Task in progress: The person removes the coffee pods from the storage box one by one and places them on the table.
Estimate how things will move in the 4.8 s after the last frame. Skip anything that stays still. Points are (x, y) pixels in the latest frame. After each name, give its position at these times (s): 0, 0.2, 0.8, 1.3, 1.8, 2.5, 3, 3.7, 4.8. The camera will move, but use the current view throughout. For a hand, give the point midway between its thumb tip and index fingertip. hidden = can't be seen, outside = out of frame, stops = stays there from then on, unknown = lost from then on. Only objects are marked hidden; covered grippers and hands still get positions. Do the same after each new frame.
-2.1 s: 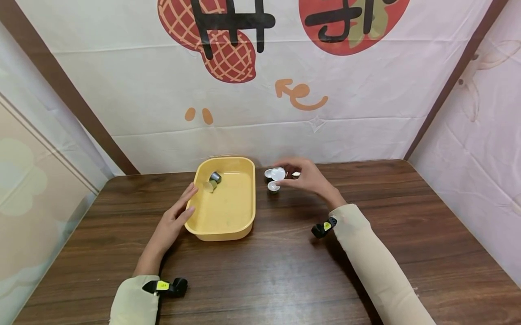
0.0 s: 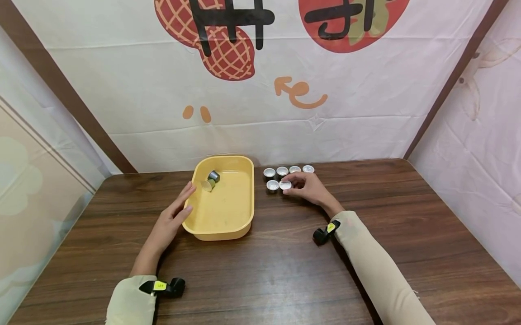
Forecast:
right hand: (273, 186) (274, 186) (274, 186) (275, 185) (280, 179) (268, 178) (244, 175) (218, 173) (203, 185)

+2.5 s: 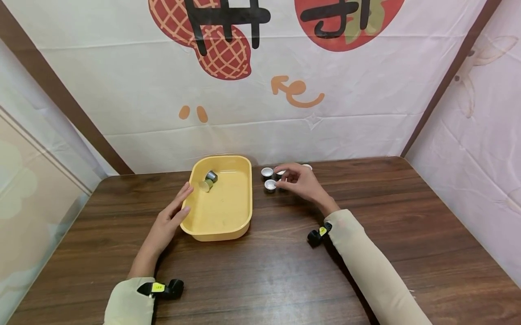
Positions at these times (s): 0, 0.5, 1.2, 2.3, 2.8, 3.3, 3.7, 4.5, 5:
green coffee pod with silver lid: (206, 185) (206, 185) (206, 185) (206, 185) (206, 185) (207, 186) (207, 188) (210, 194) (209, 196)
right hand: (265, 178) (241, 175) (216, 173) (200, 185) (198, 188) (197, 189) (197, 190) (199, 199) (201, 200)

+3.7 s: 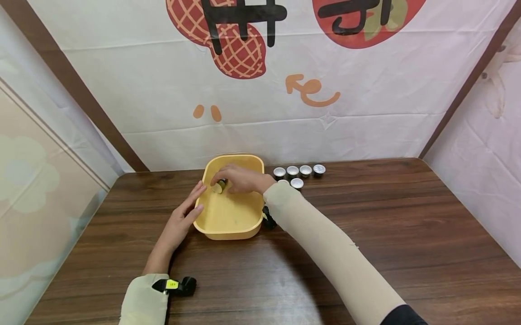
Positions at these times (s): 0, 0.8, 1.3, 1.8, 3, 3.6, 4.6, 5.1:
green coffee pod with silver lid: (220, 187) (223, 193) (222, 195) (221, 194) (241, 183) (262, 178) (289, 176) (305, 172)
right hand: (209, 189) (212, 198) (213, 199) (209, 198) (229, 186) (250, 180) (276, 177) (291, 174)

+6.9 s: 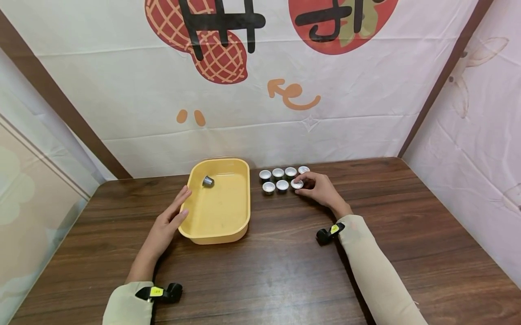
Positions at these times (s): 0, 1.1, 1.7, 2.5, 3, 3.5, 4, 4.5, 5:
right hand: (285, 187) (284, 184) (286, 175) (275, 172) (266, 173) (254, 180) (246, 184) (230, 189) (213, 187)

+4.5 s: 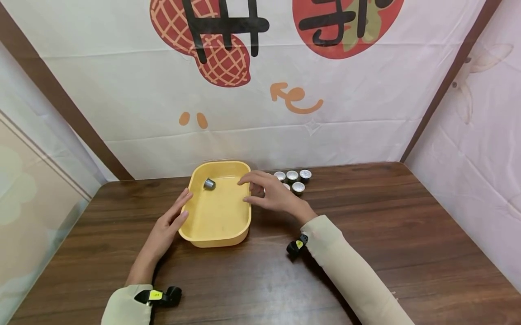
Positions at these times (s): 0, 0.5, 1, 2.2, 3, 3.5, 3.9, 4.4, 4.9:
dark gray coffee pod with silver lid: (209, 184) (209, 184) (209, 184) (209, 184) (209, 193) (209, 197) (210, 197) (208, 192) (214, 184)
right hand: (231, 192) (214, 189) (207, 189) (201, 188) (196, 196) (197, 201) (198, 202) (195, 197) (201, 188)

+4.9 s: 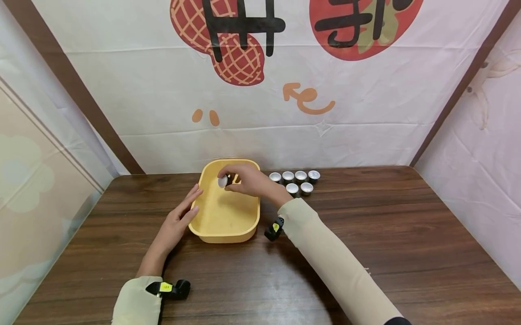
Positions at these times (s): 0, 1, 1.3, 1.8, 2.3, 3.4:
dark gray coffee pod with silver lid: (225, 181) (272, 169) (285, 167) (305, 163) (323, 166) (322, 185)
right hand: (212, 184) (259, 171) (273, 168) (293, 164) (309, 167) (309, 184)

